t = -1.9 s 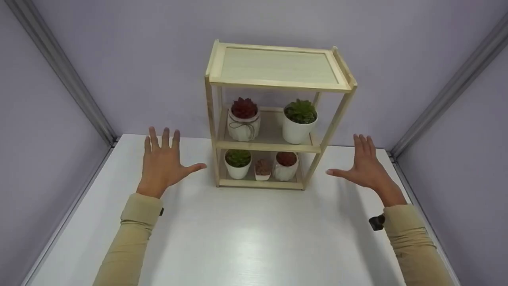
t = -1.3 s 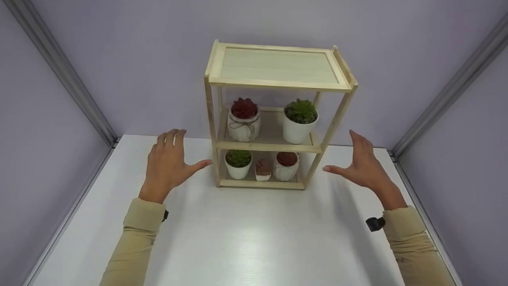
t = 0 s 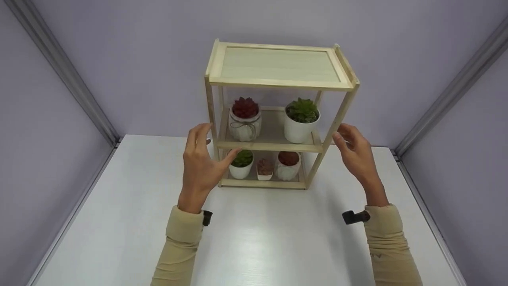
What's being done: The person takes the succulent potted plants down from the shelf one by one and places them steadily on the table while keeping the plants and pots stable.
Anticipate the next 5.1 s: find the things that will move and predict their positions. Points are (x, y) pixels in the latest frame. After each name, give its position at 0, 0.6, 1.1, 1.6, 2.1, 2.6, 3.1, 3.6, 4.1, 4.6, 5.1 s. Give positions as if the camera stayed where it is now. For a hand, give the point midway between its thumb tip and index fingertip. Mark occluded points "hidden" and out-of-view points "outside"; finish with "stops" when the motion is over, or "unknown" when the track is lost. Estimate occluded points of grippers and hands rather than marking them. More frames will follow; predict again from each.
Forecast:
left hand: (228, 136) (238, 130) (246, 131) (250, 129) (245, 124) (245, 118) (246, 116) stops
right hand: (334, 128) (336, 122) stops

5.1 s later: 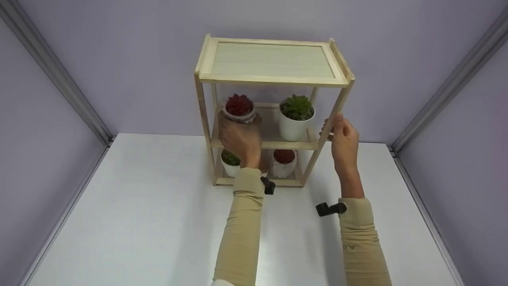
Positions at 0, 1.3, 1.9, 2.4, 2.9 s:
red succulent in white textured pot with twine bow: (239, 117) (239, 114) (238, 123) (233, 133) (224, 141)
left hand: (240, 111) (239, 109) (240, 116) (235, 126) (227, 133)

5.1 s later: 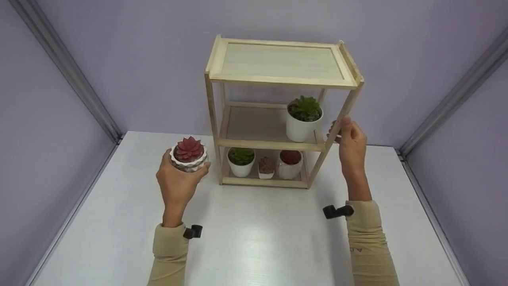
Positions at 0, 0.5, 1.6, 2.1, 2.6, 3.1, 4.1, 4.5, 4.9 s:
red succulent in white textured pot with twine bow: (190, 157) (189, 160) (196, 164) (200, 163) (199, 165) stops

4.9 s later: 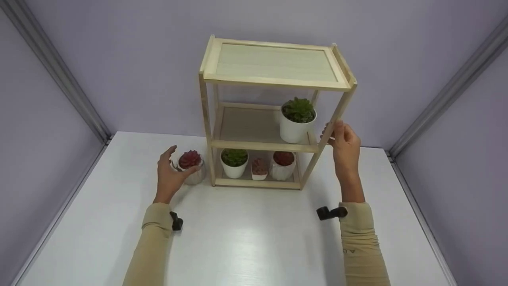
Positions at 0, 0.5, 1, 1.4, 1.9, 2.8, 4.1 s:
left hand: (190, 155) (193, 151) (199, 146) (202, 140) (205, 129) (207, 119) (212, 114)
right hand: (331, 122) (330, 124) (332, 124) (331, 125) (332, 128) (314, 131) (296, 127)

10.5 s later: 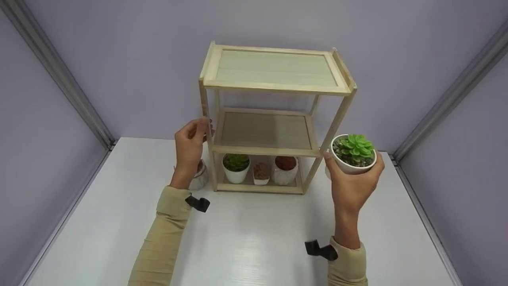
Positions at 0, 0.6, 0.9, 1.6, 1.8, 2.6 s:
green succulent in large smooth white pot: (352, 158) (365, 161) (361, 163) (348, 168) (343, 169) (337, 173)
right hand: (349, 150) (360, 154) (358, 156) (346, 162) (342, 163) (335, 167)

